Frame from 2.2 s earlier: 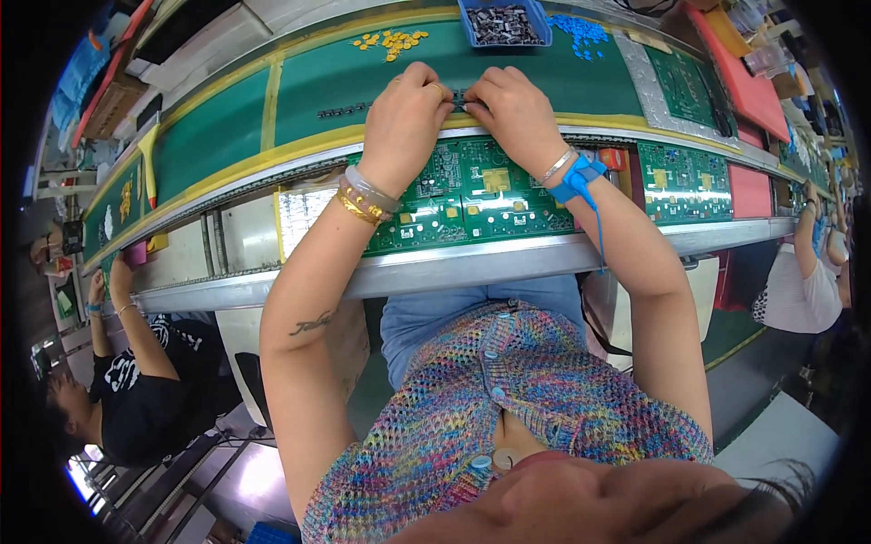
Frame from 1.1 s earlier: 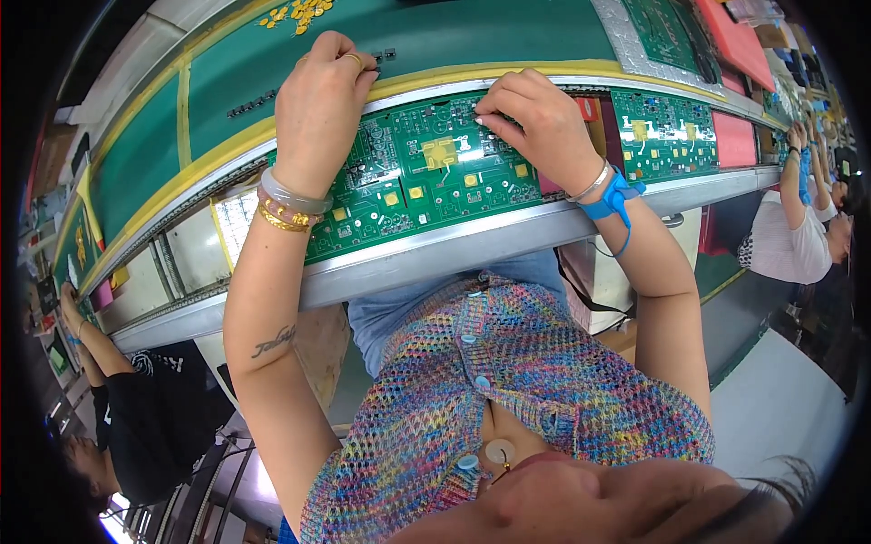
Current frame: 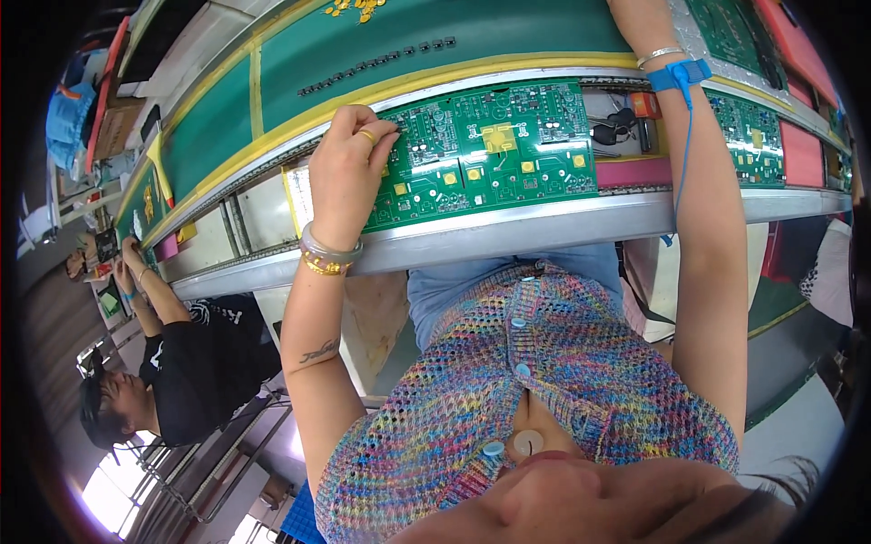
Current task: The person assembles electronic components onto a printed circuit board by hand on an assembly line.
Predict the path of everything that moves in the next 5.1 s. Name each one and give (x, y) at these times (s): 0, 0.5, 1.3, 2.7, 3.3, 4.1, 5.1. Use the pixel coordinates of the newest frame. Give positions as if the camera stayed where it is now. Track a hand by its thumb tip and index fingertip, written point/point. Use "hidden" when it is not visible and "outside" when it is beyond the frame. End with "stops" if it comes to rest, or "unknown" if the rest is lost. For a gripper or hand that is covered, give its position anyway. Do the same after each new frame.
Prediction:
small yellow disc component: hidden hidden (370, 12) (466, 195) (461, 198) (471, 186) (387, 204)
left hand: (394, 138)/(389, 127) (398, 137)/(393, 130) (368, 15)/(362, 11) (457, 203)/(449, 199) (461, 206)/(452, 211) (450, 176)/(432, 174) (383, 78)/(386, 63)
right hand: outside outside (548, 91)/(554, 95) outside outside outside (505, 54)/(503, 53)

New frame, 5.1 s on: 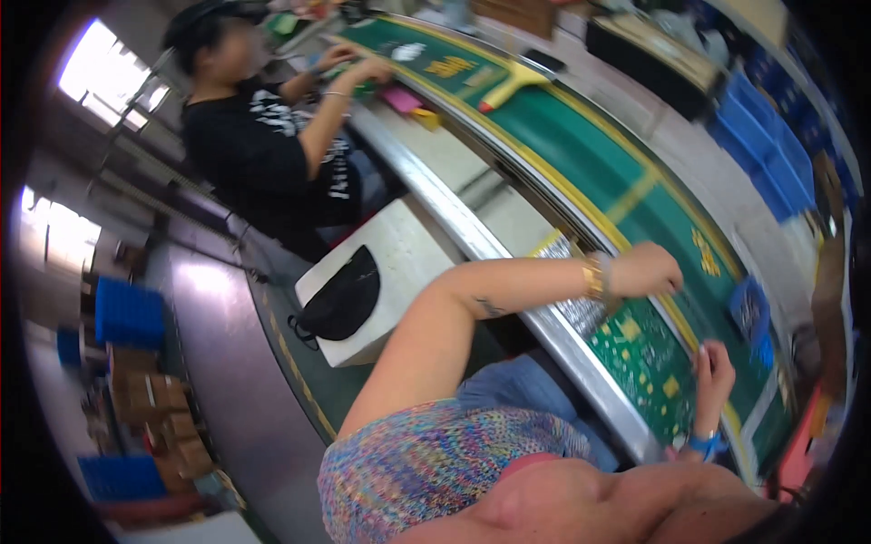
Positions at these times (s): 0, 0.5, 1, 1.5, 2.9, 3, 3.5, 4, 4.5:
small yellow disc component: (593, 343) (573, 320) (563, 334) (562, 332) (578, 331) (581, 328) hidden hidden hidden
left hand: (665, 291)/(671, 286) (567, 320)/(569, 315) (555, 335)/(556, 329) (553, 336)/(555, 329) (573, 335)/(568, 334) (573, 331)/(568, 330) (586, 348)/(584, 341) (608, 297)/(610, 290) (564, 165)/(566, 158)
right hand: (703, 350)/(702, 347) (655, 336)/(657, 341) (658, 333)/(659, 342) (653, 324)/(656, 332) (674, 357)/(676, 353) (675, 352)/(677, 349) (681, 357)/(682, 349) (697, 331)/(700, 319) (611, 376)/(611, 353)

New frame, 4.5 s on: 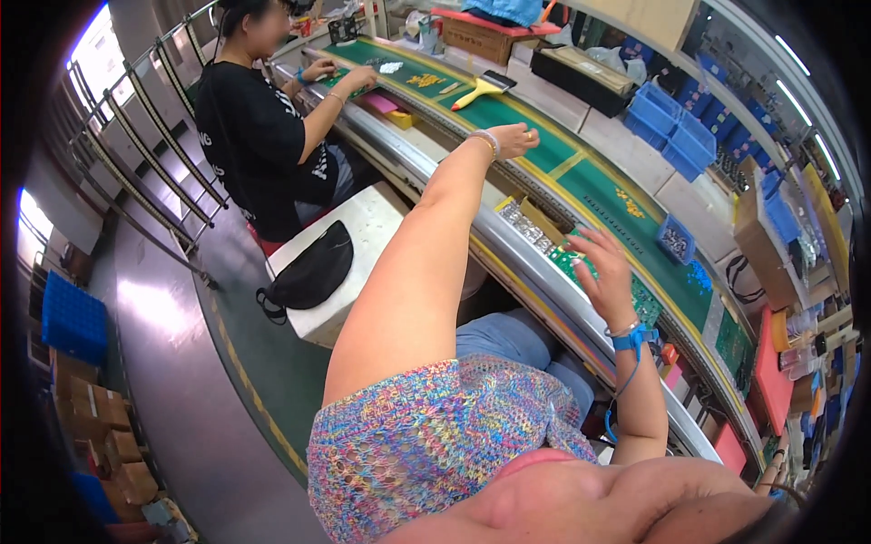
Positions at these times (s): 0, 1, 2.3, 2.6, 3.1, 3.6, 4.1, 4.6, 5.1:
handful of black cylindrical capacitors: hidden hidden hidden hidden (665, 241) (631, 288) (629, 296) (630, 302) (625, 280)
left hand: (522, 150)/(523, 145) (568, 158)/(564, 155) (671, 259)/(667, 251) (681, 244)/(672, 236) (678, 235)/(678, 244) (644, 280)/(646, 293) (650, 278)/(649, 300) (654, 289)/(648, 310) (641, 271)/(645, 279)
right hand: (578, 261)/(573, 242) (497, 340)/(488, 285) (676, 289)/(671, 284) (671, 289)/(665, 286) (673, 292)/(669, 287) (651, 297)/(657, 287) (642, 301)/(645, 293) (643, 306)/(641, 300) (662, 303)/(660, 303)

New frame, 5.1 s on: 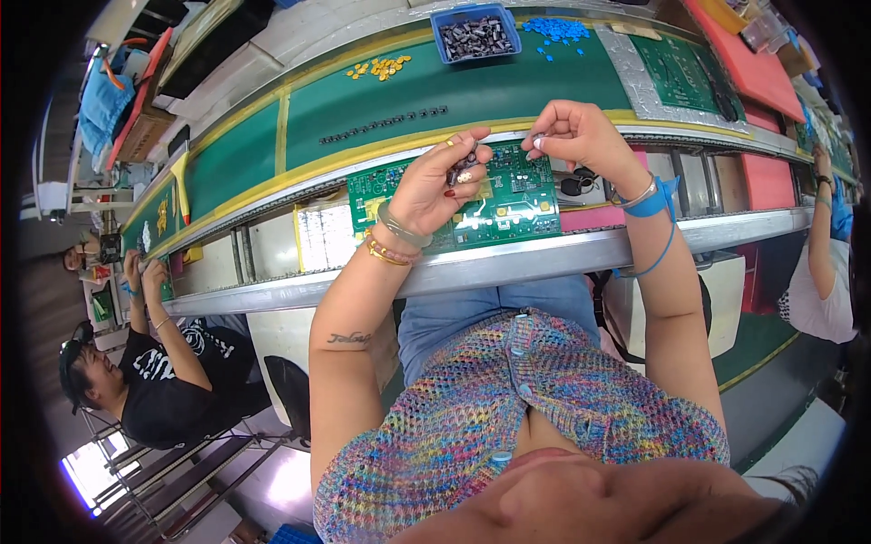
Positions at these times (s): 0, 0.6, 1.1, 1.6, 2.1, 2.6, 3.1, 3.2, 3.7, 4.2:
handful of black cylindrical capacitors: (463, 169) (471, 172) (481, 196) (484, 201) (484, 196) (472, 180) (474, 194) (474, 194) (479, 198) hidden
black cylindrical capacitor: (532, 141) (545, 150) (544, 216) (541, 219) hidden hidden hidden hidden hidden hidden
black cylindrical capacitor: hidden hidden (521, 168) (526, 176) (538, 179) (557, 212) (545, 217) (546, 217) (553, 215) hidden
black cylindrical capacitor: hidden hidden hidden hidden hidden hidden (521, 159) (521, 161) (527, 166) (521, 181)
left hand: (468, 138)/(487, 133) (477, 133)/(501, 147) (516, 172)/(531, 165) (521, 172)/(527, 185) (512, 162)/(529, 174) (496, 143)/(518, 145) (513, 166)/(530, 155) (514, 167)/(529, 157) (519, 168)/(532, 165) (514, 168)/(509, 192)
right hand: (538, 138)/(536, 136) (551, 156)/(543, 149) (556, 218)/(554, 209) (550, 222)/(548, 212) (549, 193)/(554, 181) (566, 216)/(568, 206) (557, 220)/(556, 212) (558, 220)/(557, 211) (562, 219)/(561, 207) (530, 192)/(532, 175)

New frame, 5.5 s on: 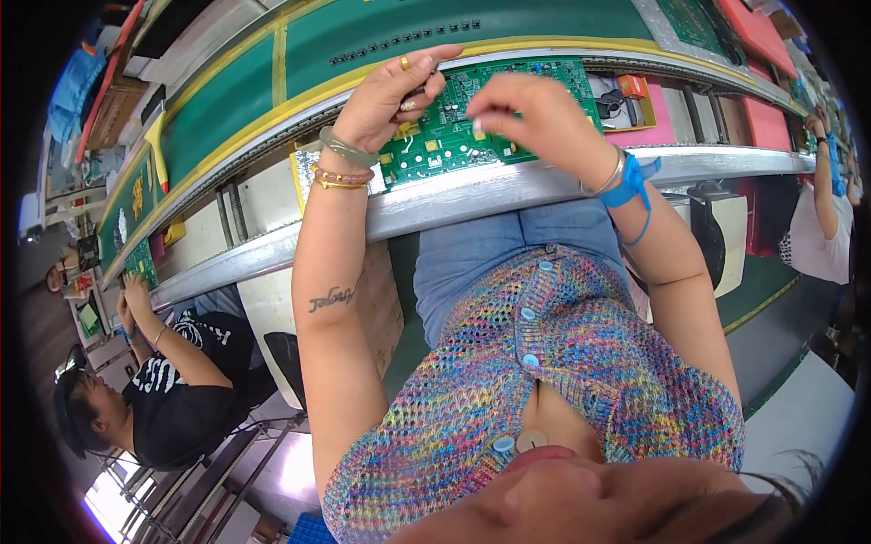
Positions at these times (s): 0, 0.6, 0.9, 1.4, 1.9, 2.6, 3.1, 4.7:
green printed circuit board: (465, 129) (465, 129) (465, 129) (465, 129) (465, 129) (563, 101) (707, 110) (724, 111)
handful of black cylindrical capacitors: (412, 98) (370, 81) (369, 83) hidden hidden hidden hidden (443, 104)
left hand: (433, 57)/(455, 49) (379, 47)/(394, 33) (371, 42)/(385, 32) (454, 79)/(462, 105) (309, 41)/(332, 44) (273, 59)/(285, 51) (285, 47)/(310, 36) (437, 72)/(458, 73)
right hand: (485, 124)/(477, 108) (494, 138)/(489, 128) (497, 148)/(491, 139) (486, 98)/(477, 79) (432, 110)/(425, 99) (476, 139)/(472, 130) (661, 118)/(662, 111) (583, 138)/(577, 127)

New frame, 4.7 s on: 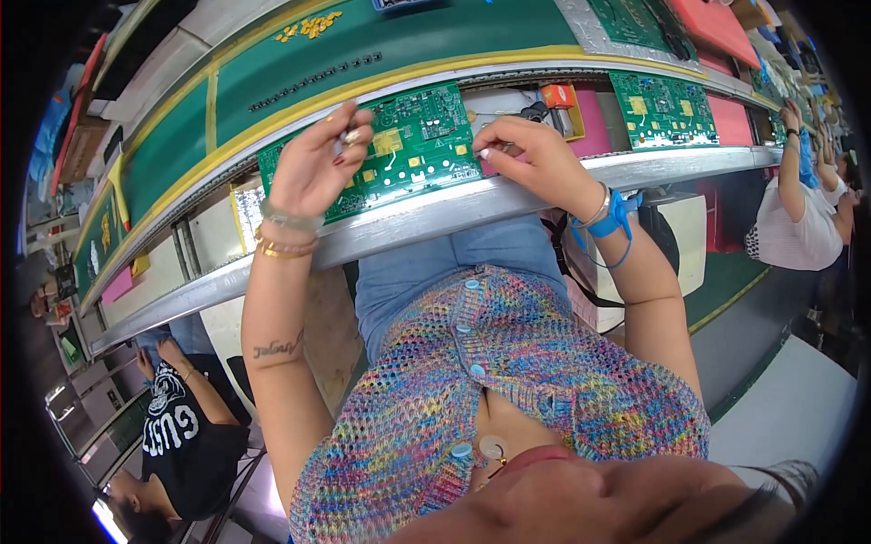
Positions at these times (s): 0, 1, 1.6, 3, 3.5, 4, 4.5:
handful of black cylindrical capacitors: (344, 140) (380, 162) hidden (394, 134) (391, 131) hidden hidden
left hand: (336, 110)/(358, 107) (407, 130)/(423, 124) (411, 131)/(426, 139) (385, 111)/(414, 103) (381, 111)/(410, 99) (314, 195)/(324, 183) (326, 253)/(325, 235)
right hand: (490, 157)/(484, 145) (478, 166)/(473, 157) (437, 143)/(434, 124) (467, 154)/(463, 139) (412, 122)/(400, 107) (375, 172)/(371, 164) (375, 185)/(361, 176)

